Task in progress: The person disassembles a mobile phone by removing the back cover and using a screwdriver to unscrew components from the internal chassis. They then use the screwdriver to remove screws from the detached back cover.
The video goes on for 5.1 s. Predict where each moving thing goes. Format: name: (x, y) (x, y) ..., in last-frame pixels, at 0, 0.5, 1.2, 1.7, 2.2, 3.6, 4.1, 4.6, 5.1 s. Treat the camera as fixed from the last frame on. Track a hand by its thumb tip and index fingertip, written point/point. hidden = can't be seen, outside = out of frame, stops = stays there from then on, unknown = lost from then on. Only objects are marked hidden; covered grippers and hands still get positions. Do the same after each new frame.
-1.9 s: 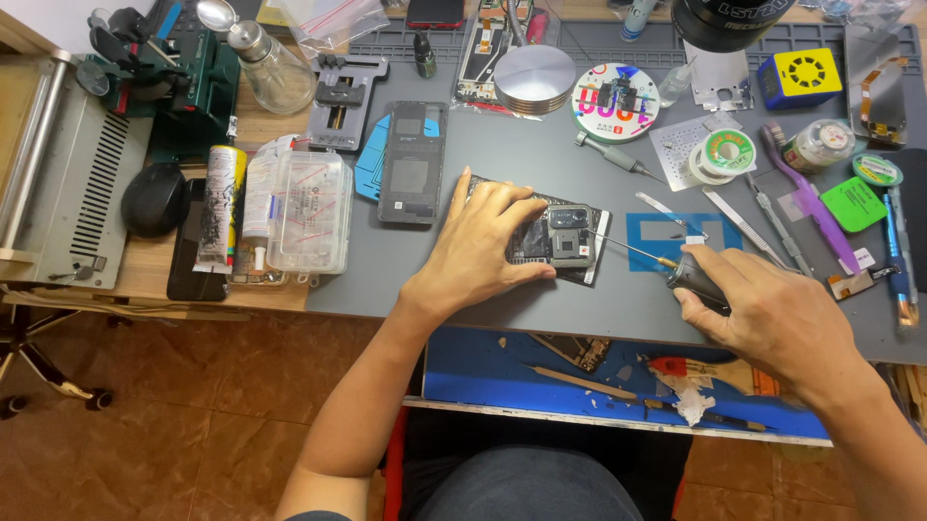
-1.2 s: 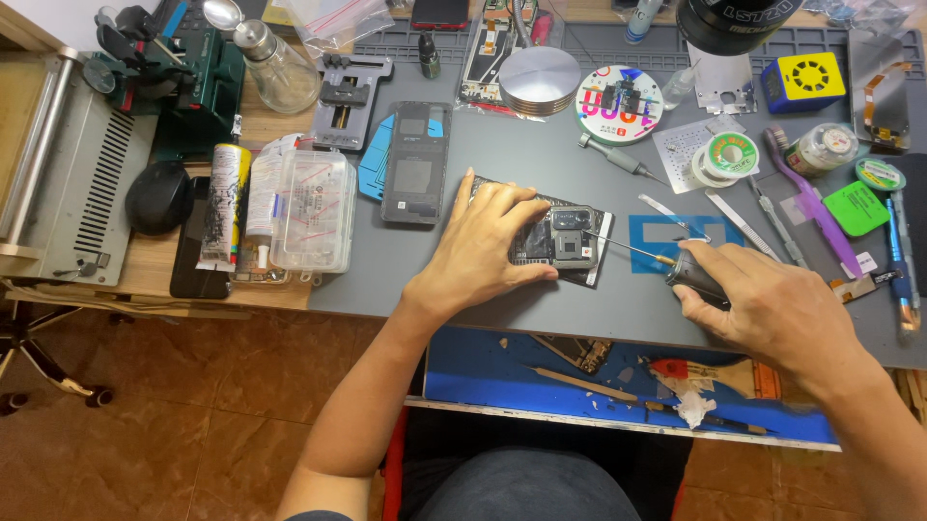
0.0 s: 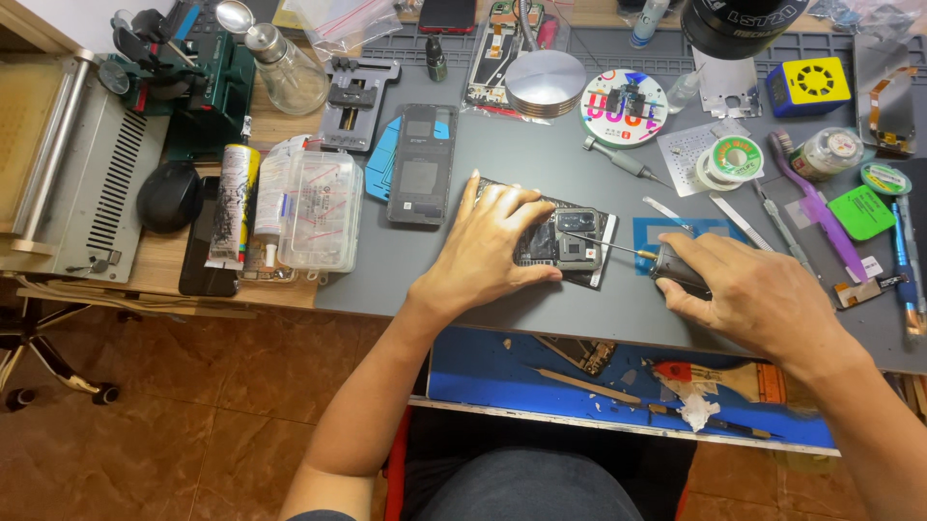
black electric screwdriver: (675, 266) (670, 266) (668, 267) (668, 267) (669, 268) (698, 259) (689, 258) stops
right hand: (669, 289)/(669, 242) (662, 288)/(661, 240) (661, 288)/(659, 239) (662, 289)/(661, 241) (661, 290)/(659, 241) (697, 284)/(697, 235) (687, 282)/(684, 235) (682, 280)/(675, 231) (682, 277)/(676, 226)

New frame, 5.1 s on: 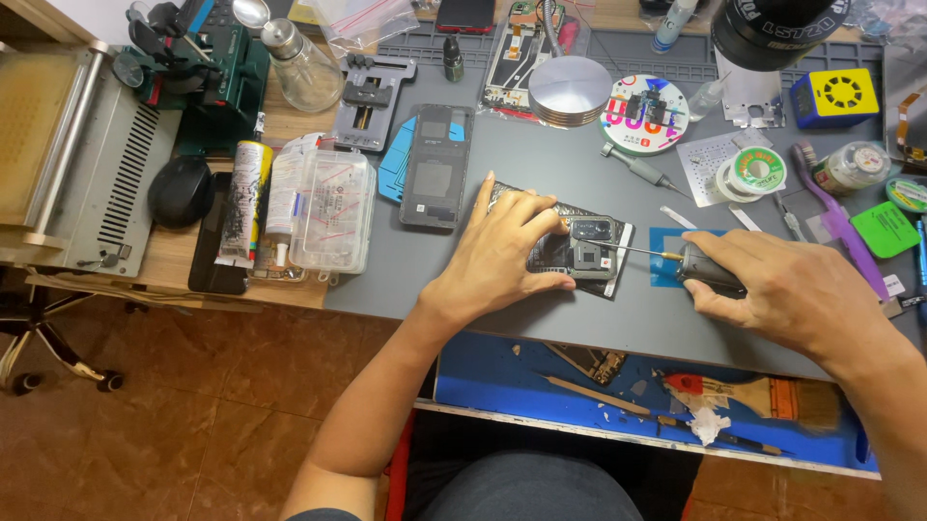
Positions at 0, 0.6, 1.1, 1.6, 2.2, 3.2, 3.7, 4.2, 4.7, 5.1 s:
black electric screwdriver: (701, 266) (692, 267) (716, 279) (722, 286) (720, 291) (780, 330) (836, 328) (776, 329) (712, 312) (692, 308)
opened phone chassis: (552, 249) (553, 247) (555, 249) (594, 263) (617, 285) (617, 285) (617, 285) (602, 273) (594, 292) (619, 351)
black phone screen panel: (603, 287) (603, 287) (603, 287) (603, 287) (603, 287) (603, 287) (603, 287) (590, 283) (604, 271) (629, 279)
left hand: (572, 290)/(560, 233) (572, 290)/(560, 232) (573, 290)/(560, 229) (589, 236)/(574, 230) (599, 241)/(596, 223) (652, 277)/(663, 280) (692, 246)/(690, 244) (547, 303)/(555, 200) (574, 299)/(533, 227) (615, 354)/(571, 269)
right hand: (699, 289)/(694, 237) (690, 290)/(682, 240) (708, 304)/(705, 252) (709, 303)/(711, 253) (704, 313)/(711, 256) (758, 354)/(777, 299) (810, 340)/(841, 292) (764, 345)/(767, 295) (695, 322)/(705, 279) (676, 324)/(684, 281)

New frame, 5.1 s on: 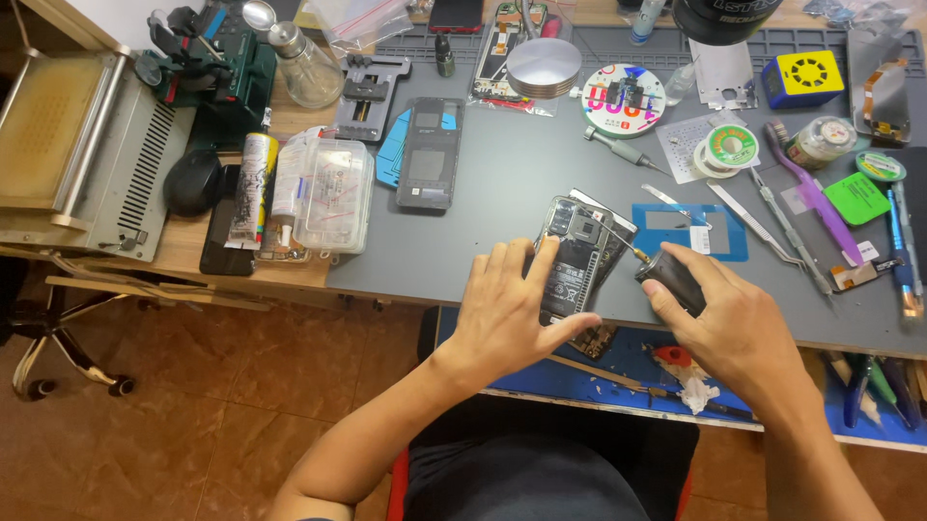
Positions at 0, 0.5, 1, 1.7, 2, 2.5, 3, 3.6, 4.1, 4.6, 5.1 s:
black electric screwdriver: (669, 275) (672, 283) (670, 283) (669, 283) (662, 280) (654, 277) (678, 281) (682, 282) (697, 278) (707, 289) (725, 287)
opened phone chassis: (569, 263) (554, 255) (546, 244) (549, 252) (552, 254) (556, 256) (559, 260) (559, 266) (567, 270) stops
left hand: (596, 318)/(553, 240) (561, 287)/(544, 241) (559, 289)/(543, 239) (557, 289)/(544, 239) (556, 288)/(543, 238) (555, 285)/(544, 238) (555, 284)/(544, 237) (540, 250)/(544, 231) (566, 227)/(560, 233) (552, 171)/(512, 179) (607, 241)/(603, 219)
right hand: (654, 289)/(663, 251) (663, 306)/(668, 258) (660, 304)/(665, 258) (662, 303)/(667, 260) (652, 297)/(658, 260) (643, 296)/(653, 255) (670, 304)/(677, 260) (671, 302)/(681, 257) (680, 297)/(693, 252) (690, 308)/(704, 265) (709, 302)/(730, 263)

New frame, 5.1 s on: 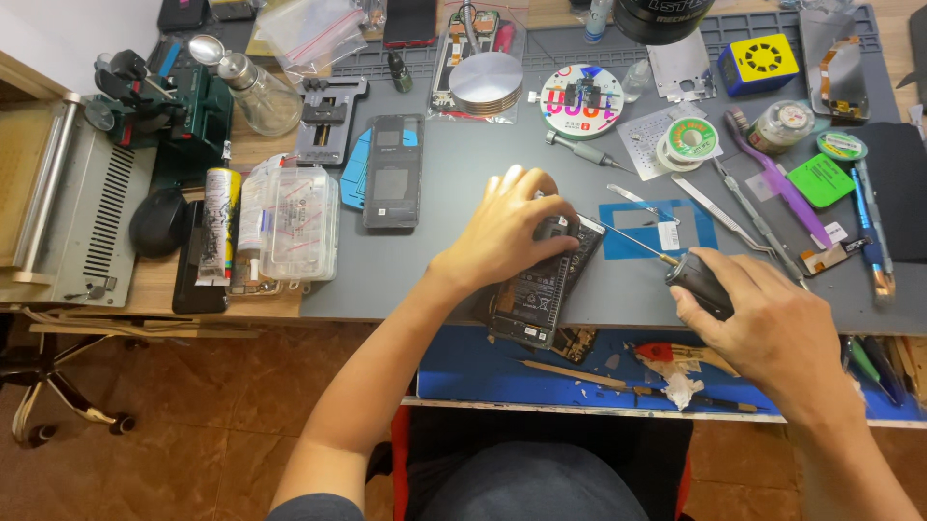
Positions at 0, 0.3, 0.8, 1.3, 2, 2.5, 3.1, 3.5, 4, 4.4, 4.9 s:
black electric screwdriver: (697, 281) (704, 280) (660, 301) (581, 232) (669, 286) (644, 302) stops
opened phone chassis: (537, 284) (534, 281) (536, 274) (526, 268) (565, 228) stops
black phone screen panel: (579, 256) (579, 256) (579, 256) (520, 205) (552, 194) (538, 188) stops
left hand: (576, 245)/(570, 223) (580, 228)/(564, 218) (508, 236)/(496, 212) (545, 372)/(533, 321) (512, 244)/(512, 226) (518, 252)/(518, 236) stops
right hand: (682, 297)/(699, 256) (688, 298)/(704, 255) (633, 321)/(651, 295) (556, 242)/(572, 254) (658, 303)/(658, 259) (636, 326)/(644, 279) stops

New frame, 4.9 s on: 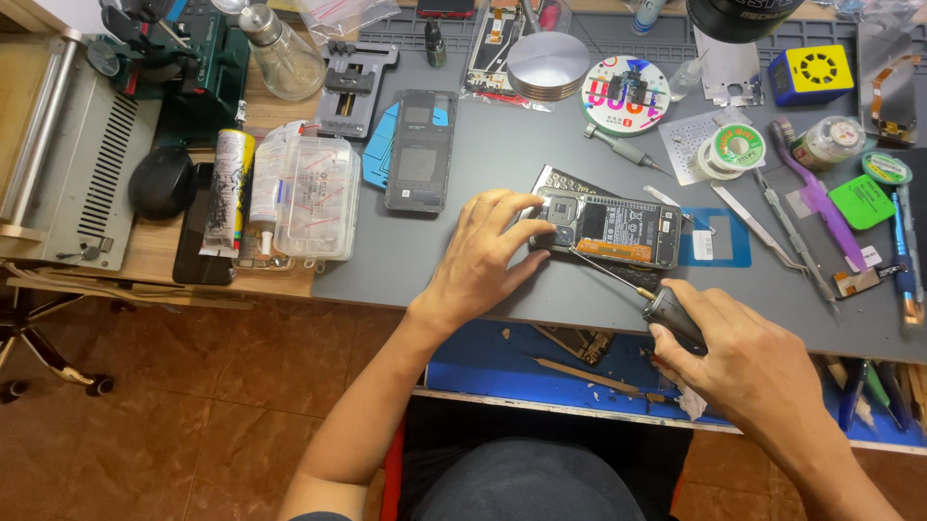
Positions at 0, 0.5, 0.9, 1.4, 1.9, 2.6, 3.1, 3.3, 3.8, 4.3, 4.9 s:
black electric screwdriver: (672, 314) (666, 311) (644, 300) (638, 299) (639, 300) (640, 300) (635, 299) (653, 308) (702, 316) (694, 319) (681, 311)
left hand: (544, 248)/(547, 229) (543, 250)/(537, 209) (544, 253)/(533, 208) (544, 255)/(529, 208) (544, 253)/(526, 211) (534, 250)/(516, 236) (536, 247)/(517, 238) (534, 246)/(516, 236) (562, 233)/(552, 248) (551, 256)/(535, 225) (552, 250)/(540, 218)
right hand: (660, 337)/(671, 287) (654, 333)/(664, 286) (632, 324)/(641, 275) (627, 322)/(636, 275) (627, 322)/(633, 275) (628, 323)/(637, 277) (624, 321)/(630, 272) (642, 329)/(648, 284) (693, 337)/(693, 290) (684, 337)/(694, 290) (673, 329)/(676, 282)

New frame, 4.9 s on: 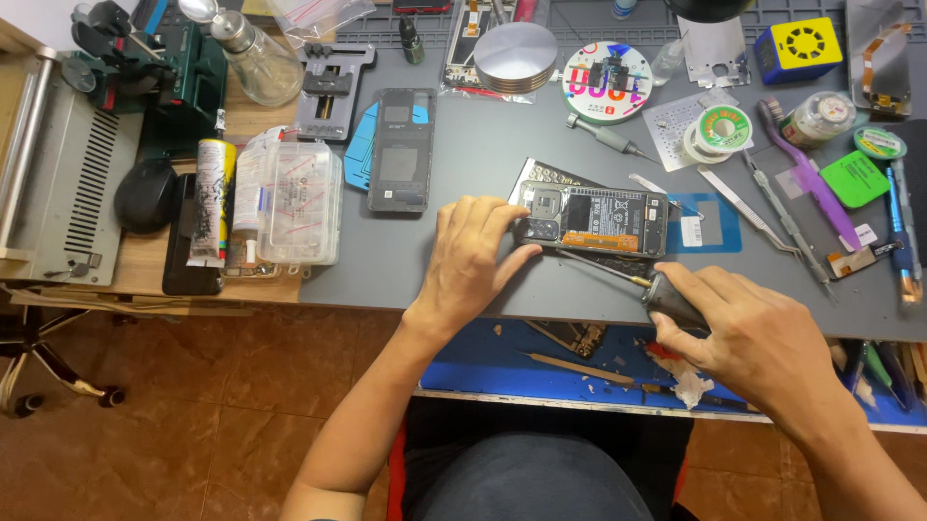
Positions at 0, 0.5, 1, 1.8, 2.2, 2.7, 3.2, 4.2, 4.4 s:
black electric screwdriver: (671, 300) (675, 310) (642, 314) (645, 324) (702, 297) (686, 300) (643, 270) (552, 294) (551, 306)
dark gray phone back cover: (401, 151) (401, 151) (401, 151) (401, 151) (401, 151) (405, 153) (513, 276) (361, 195) (368, 182)
left hand: (536, 244)/(522, 213) (559, 277)/(562, 272) (515, 278)/(522, 276) (438, 239)/(446, 233) (452, 225)/(422, 262) (419, 202)/(360, 156) (459, 329)/(408, 201) (326, 179)/(396, 139) (338, 162)/(411, 126)
right hand: (663, 319)/(665, 271) (663, 334)/(665, 278) (634, 338)/(640, 283) (629, 344)/(642, 294) (676, 313)/(699, 258) (660, 316)/(678, 259) (602, 283)/(614, 250) (547, 303)/(542, 264) (538, 320)/(542, 274)

